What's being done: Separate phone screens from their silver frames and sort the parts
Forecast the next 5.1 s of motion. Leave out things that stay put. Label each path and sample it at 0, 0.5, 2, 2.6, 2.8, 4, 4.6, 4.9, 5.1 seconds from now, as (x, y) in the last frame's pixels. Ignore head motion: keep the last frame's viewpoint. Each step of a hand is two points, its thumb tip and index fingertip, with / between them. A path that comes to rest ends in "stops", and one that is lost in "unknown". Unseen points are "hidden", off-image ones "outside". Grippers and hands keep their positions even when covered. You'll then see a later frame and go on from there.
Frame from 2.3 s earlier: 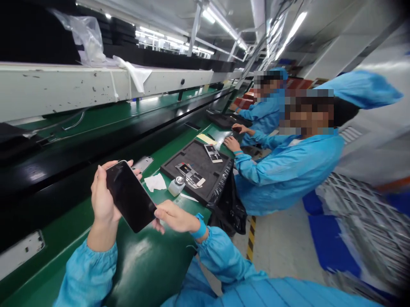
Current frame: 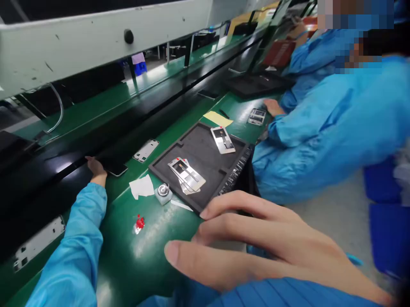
assembled phone with black screen: (114, 167) (121, 162) (89, 174) stops
silver phone frame: (38, 243) (38, 243) (111, 190) (154, 211) (164, 196) (142, 170) (130, 194) (127, 194) (128, 200)
phone screen panel: (222, 139) (222, 139) (201, 137) (93, 229) (100, 232) (48, 199) (56, 196) (51, 201) (70, 208)
left hand: (103, 143)/(106, 145) (117, 152)/(108, 149) (46, 195)/(76, 186) (72, 278)/(122, 209) (110, 273)/(126, 211) (53, 232)/(72, 192) (55, 230)/(82, 186) (34, 240)/(82, 188) (41, 238)/(92, 199)
right hand: (188, 262)/(149, 245) (187, 240)/(172, 219) (197, 138)/(200, 146) (118, 267)/(116, 220) (104, 256)/(107, 210) (139, 221)/(143, 225) (128, 225)/(138, 219) (126, 226)/(134, 218) (125, 232)/(134, 224)

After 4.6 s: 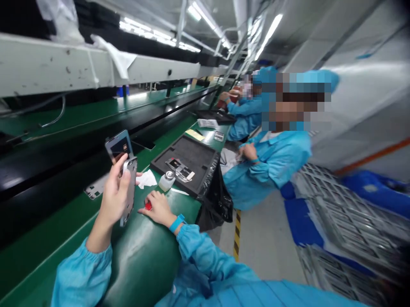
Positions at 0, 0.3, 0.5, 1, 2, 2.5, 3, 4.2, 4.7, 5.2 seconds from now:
silver phone frame: (129, 191) (131, 195) (135, 203) (147, 220) (126, 223) (132, 217) (134, 220) (135, 197) (132, 199) (139, 211)
phone screen panel: (120, 152) (122, 152) (137, 157) (166, 175) (198, 193) (210, 191) (202, 203) (142, 188) (136, 193) (139, 211)
left hand: (130, 169)/(128, 154) (129, 166)/(128, 155) (131, 166)/(139, 162) (141, 184)/(164, 174) (94, 177)/(161, 186) (103, 172)/(145, 167) (109, 172)/(150, 161) (134, 186)/(128, 165) (131, 190)/(125, 167) (117, 171)/(143, 173)
right hand: (136, 211)/(146, 205) (138, 209)/(144, 202) (147, 204)/(149, 203) (185, 188)/(159, 191) (205, 203)/(182, 210) (208, 221)/(178, 195) (205, 234)/(171, 205) (147, 223)/(144, 181) (138, 228)/(133, 187) (161, 175)/(142, 187)

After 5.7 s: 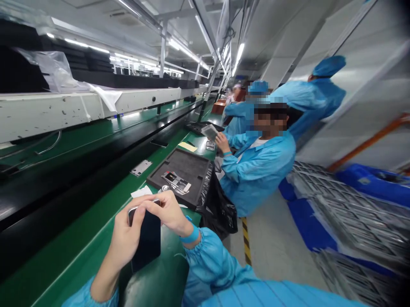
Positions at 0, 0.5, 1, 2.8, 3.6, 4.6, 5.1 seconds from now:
silver phone frame: (145, 236) (124, 222) (117, 219) (149, 231) (136, 168) (141, 162) (144, 158)
phone screen panel: (145, 236) (127, 221) (119, 218) (146, 232) (135, 169) (140, 163) (145, 158)
silver phone frame: (141, 167) (141, 167) (141, 167) (141, 167) (141, 167) (176, 138) (125, 174)
left hand: (147, 202)/(155, 199) (98, 186)/(114, 185) (67, 193)/(95, 188) (132, 186)/(148, 187) (135, 154)/(130, 152) (154, 154)/(143, 145) (93, 158)/(99, 164)
right hand: (144, 202)/(145, 214) (142, 222)/(142, 243) (132, 238)/(146, 250) (179, 189)/(162, 193) (180, 178)/(176, 176) (181, 168)/(182, 170) (212, 161)/(210, 166)

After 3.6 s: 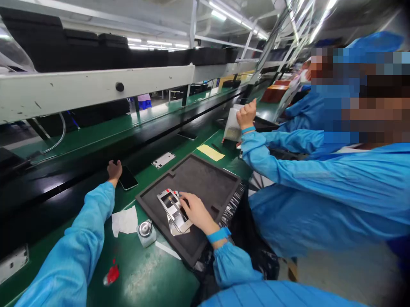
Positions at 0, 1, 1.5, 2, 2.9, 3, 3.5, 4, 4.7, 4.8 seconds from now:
phone screen panel: (127, 177) (121, 177) (116, 176) stops
silver phone frame: (163, 159) (149, 160) (72, 197) (73, 202) (96, 208) (102, 210) (141, 241) (143, 230) (113, 184) (114, 189)
phone screen panel: (174, 209) (174, 207) (174, 207) (174, 207) (175, 203) (176, 204) (118, 218) (76, 232) (16, 200) (16, 203)
left hand: (129, 159)/(124, 156) (147, 163)/(137, 149) (3, 189)/(22, 194) outside/(8, 193) outside/(41, 197) (1, 201)/(55, 199) (81, 227)/(132, 220) (73, 273)/(114, 219) (13, 232)/(50, 190) (6, 238)/(51, 193)
right hand: (180, 200)/(175, 195) (184, 184)/(185, 188) (231, 187)/(228, 192) unknown

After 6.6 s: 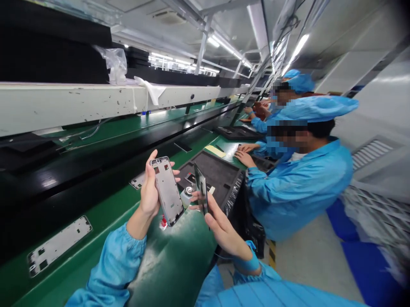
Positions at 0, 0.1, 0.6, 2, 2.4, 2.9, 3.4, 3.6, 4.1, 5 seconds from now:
silver phone frame: (168, 190) (166, 189) (162, 185) (173, 195) (194, 223) (189, 216) (158, 186) (161, 188) (157, 184) (172, 210)
phone screen panel: (201, 191) (199, 190) (191, 200) (173, 195) (194, 223) (189, 216) (158, 186) (161, 188) (157, 184) (172, 210)
left hand: (149, 158)/(155, 150) (148, 159)/(153, 149) (147, 162)/(152, 151) (162, 167)/(177, 164) (195, 183)/(204, 188) (205, 185)/(205, 190) (136, 151)/(147, 155) (139, 154)/(150, 157) (125, 157)/(141, 157) (181, 168)/(191, 178)
right hand: (204, 213)/(193, 191) (198, 219)/(194, 190) (195, 228)/(187, 197) (180, 212)/(178, 178) (219, 185)/(200, 206) (210, 182)/(191, 200) (179, 203)/(175, 226) (179, 201)/(179, 225) (166, 212)/(167, 230) (196, 183)/(174, 184)

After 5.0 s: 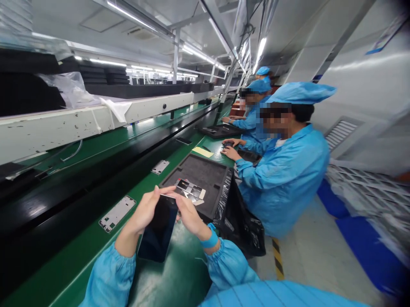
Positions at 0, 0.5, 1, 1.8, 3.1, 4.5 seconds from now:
silver phone frame: (158, 228) (151, 188) (152, 176) (159, 168) stops
phone screen panel: (158, 228) (151, 188) (152, 176) (159, 168) stops
silver phone frame: (160, 166) (160, 166) (160, 166) (169, 152) outside (93, 258)
phone screen panel: (190, 189) (190, 189) (189, 189) (192, 190) (200, 182) (101, 211)
left hand: (160, 183)/(175, 189) (131, 170)/(141, 168) (146, 161)/(140, 161) (154, 161)/(141, 153) (114, 230)/(142, 218) (102, 249)/(110, 209)
right hand: (177, 195)/(159, 198) (198, 174)/(192, 178) (192, 186)/(194, 189) (188, 187)/(197, 184) (195, 175)/(203, 182) (162, 220)/(167, 227)

